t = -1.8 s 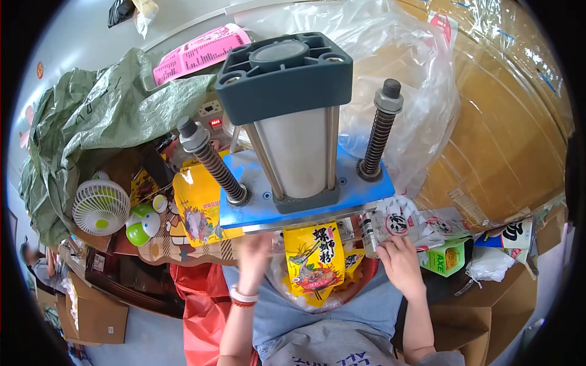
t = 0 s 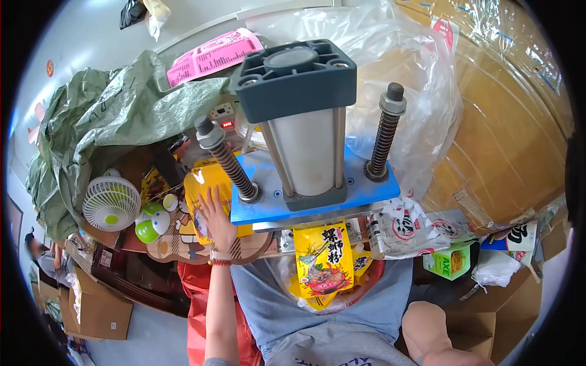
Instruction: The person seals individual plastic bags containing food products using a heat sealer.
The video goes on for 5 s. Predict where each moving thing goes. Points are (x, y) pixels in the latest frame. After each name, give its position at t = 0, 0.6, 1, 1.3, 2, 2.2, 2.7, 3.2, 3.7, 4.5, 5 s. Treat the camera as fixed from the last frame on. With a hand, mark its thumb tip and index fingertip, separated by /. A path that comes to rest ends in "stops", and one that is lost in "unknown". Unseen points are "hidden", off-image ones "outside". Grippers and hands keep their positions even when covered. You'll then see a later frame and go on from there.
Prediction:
yellow printed spout pouch: hidden hidden hidden hidden (244, 248) (271, 269) (328, 282) (321, 253) (321, 253) hidden hidden
yellow printed spout pouch: hidden hidden hidden hidden hidden (227, 229) (227, 229) (227, 229) (266, 269) (318, 260) (315, 261)
yellow printed spout pouch: hidden hidden hidden hidden hidden hidden hidden hidden hidden (222, 222) (249, 254)
white plastic spout: hidden hidden hidden hidden hidden (380, 273) (331, 269) hidden hidden hidden hidden

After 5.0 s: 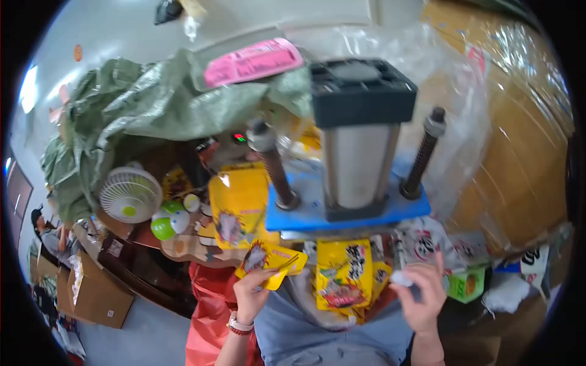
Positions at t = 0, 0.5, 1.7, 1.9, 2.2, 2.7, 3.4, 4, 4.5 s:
yellow printed spout pouch: (272, 263) (349, 297) (356, 264) hidden hidden hidden hidden hidden hidden
yellow printed spout pouch: hidden (260, 234) (320, 296) (346, 324) (350, 288) (350, 293) (345, 273) hidden hidden
yellow printed spout pouch: hidden hidden hidden hidden hidden (253, 228) (255, 240) (254, 233) (254, 233)
white plastic spout: (401, 278) (357, 290) hidden hidden hidden hidden hidden hidden hidden
white plastic spout: hidden hidden (347, 330) (359, 326) (393, 301) (351, 257) hidden hidden hidden
clear plastic bag of yellow pouches: (334, 313) (334, 313) (334, 313) (334, 313) (334, 313) (334, 313) (334, 313) (334, 313) (370, 315)
left hand: (269, 284)/(275, 273) (334, 305)/(333, 299) (305, 320)/(312, 313) (334, 328)/(336, 318) (335, 303)/(336, 296) (340, 283)/(344, 282) (280, 265)/(271, 244) (286, 283)/(274, 276) (277, 295)/(278, 295)
right hand: (395, 285)/(402, 275) (362, 309)/(366, 287) (349, 330)/(347, 319) (356, 339)/(357, 321) (387, 310)/(393, 296) (395, 274)/(401, 253) (417, 264)/(423, 255) (405, 294)/(406, 289) (404, 279)/(403, 280)

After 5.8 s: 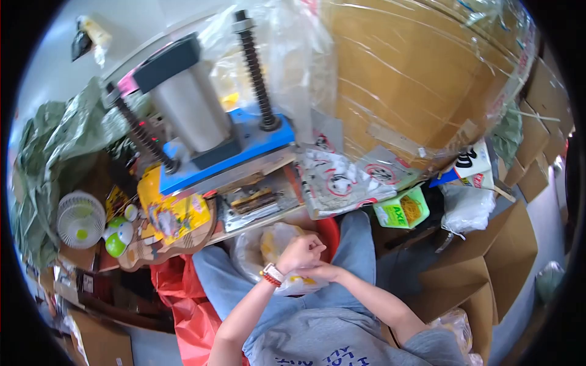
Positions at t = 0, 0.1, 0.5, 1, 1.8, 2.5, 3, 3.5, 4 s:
clear plastic bag of yellow pouches: (277, 259) (284, 256) (289, 252) (287, 251) (274, 256) (281, 258) (283, 253) (284, 256) (384, 326)
left hand: (321, 247)/(319, 246) (321, 243)/(320, 240) (309, 253)/(308, 250) (298, 250)/(304, 250) (294, 240)/(292, 235) (299, 240)/(306, 238) (294, 239)/(299, 238) (271, 249)/(267, 245) (301, 277)/(317, 257)
right hand: (302, 269)/(295, 264) (304, 260)/(300, 253) (317, 246)/(313, 243) (307, 255)/(307, 248) (292, 247)/(288, 238) (298, 241)/(297, 241) (294, 260)/(292, 259) (297, 280)/(305, 275) (442, 326)/(428, 334)

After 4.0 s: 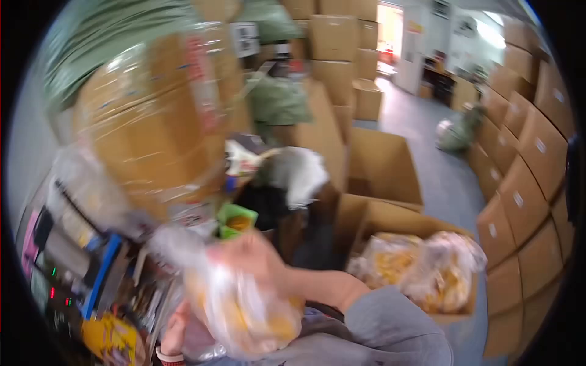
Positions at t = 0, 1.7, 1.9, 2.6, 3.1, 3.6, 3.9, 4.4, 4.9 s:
clear plastic bag of yellow pouches: (243, 302) (384, 246) stops

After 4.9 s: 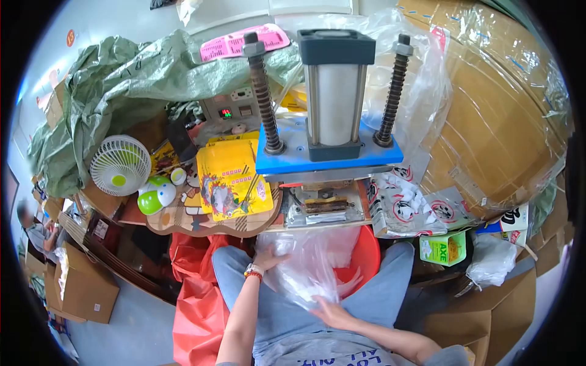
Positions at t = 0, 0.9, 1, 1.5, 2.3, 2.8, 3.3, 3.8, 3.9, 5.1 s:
empty clear plastic bag: (305, 265) (323, 264) (324, 264) (325, 265) (327, 261) (326, 255) (330, 263) (323, 257) stops
red fabric bag: (199, 302) (199, 302) (199, 302) (199, 302) (199, 302) (199, 302) (199, 302) (192, 312) (196, 313) (155, 307)
left hand: (288, 255)/(270, 241) (292, 244)/(280, 231) (292, 252)/(280, 246) (294, 243)/(282, 226) (280, 219)/(283, 214) (283, 214)/(281, 211) (290, 221)/(285, 217) (225, 312)/(208, 306) (227, 333)/(208, 323) (201, 320)/(200, 318)
right hand: (312, 309)/(310, 301) (357, 291)/(356, 281) (366, 279)/(365, 272) (377, 236)/(379, 226) (357, 224)/(357, 218) (358, 222)/(359, 217) (362, 223)/(363, 220) (326, 271)/(319, 268) (301, 285)/(292, 284) (163, 306)/(153, 297)

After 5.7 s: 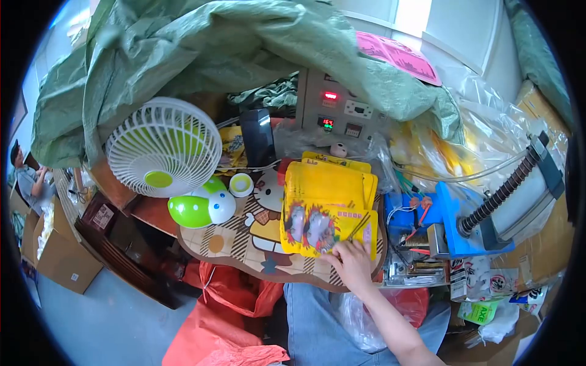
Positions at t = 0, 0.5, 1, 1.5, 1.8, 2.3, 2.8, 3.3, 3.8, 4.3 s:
yellow printed spout pouch: (340, 232) (337, 203) hidden hidden hidden hidden hidden hidden hidden hidden
thick bundle of yellow pouches: hidden hidden outside (417, 358) (397, 361) (378, 357) (376, 355) (324, 255) (331, 240) (327, 228)
left hand: (212, 312)/(208, 311) (212, 364)/(218, 358) outside outside/(389, 346) (402, 365)/(394, 355) (366, 365)/(356, 354) outside/(352, 345) (324, 283)/(305, 238) (302, 248)/(311, 224) (300, 240)/(314, 211)
right hand: (323, 257)/(337, 255) (321, 239)/(326, 235) outside/(392, 365) (434, 362)/(433, 341) (414, 346)/(398, 346) (489, 356)/(480, 357) (471, 352)/(480, 333) (346, 255)/(347, 245) (344, 248)/(344, 226) (352, 233)/(360, 210)

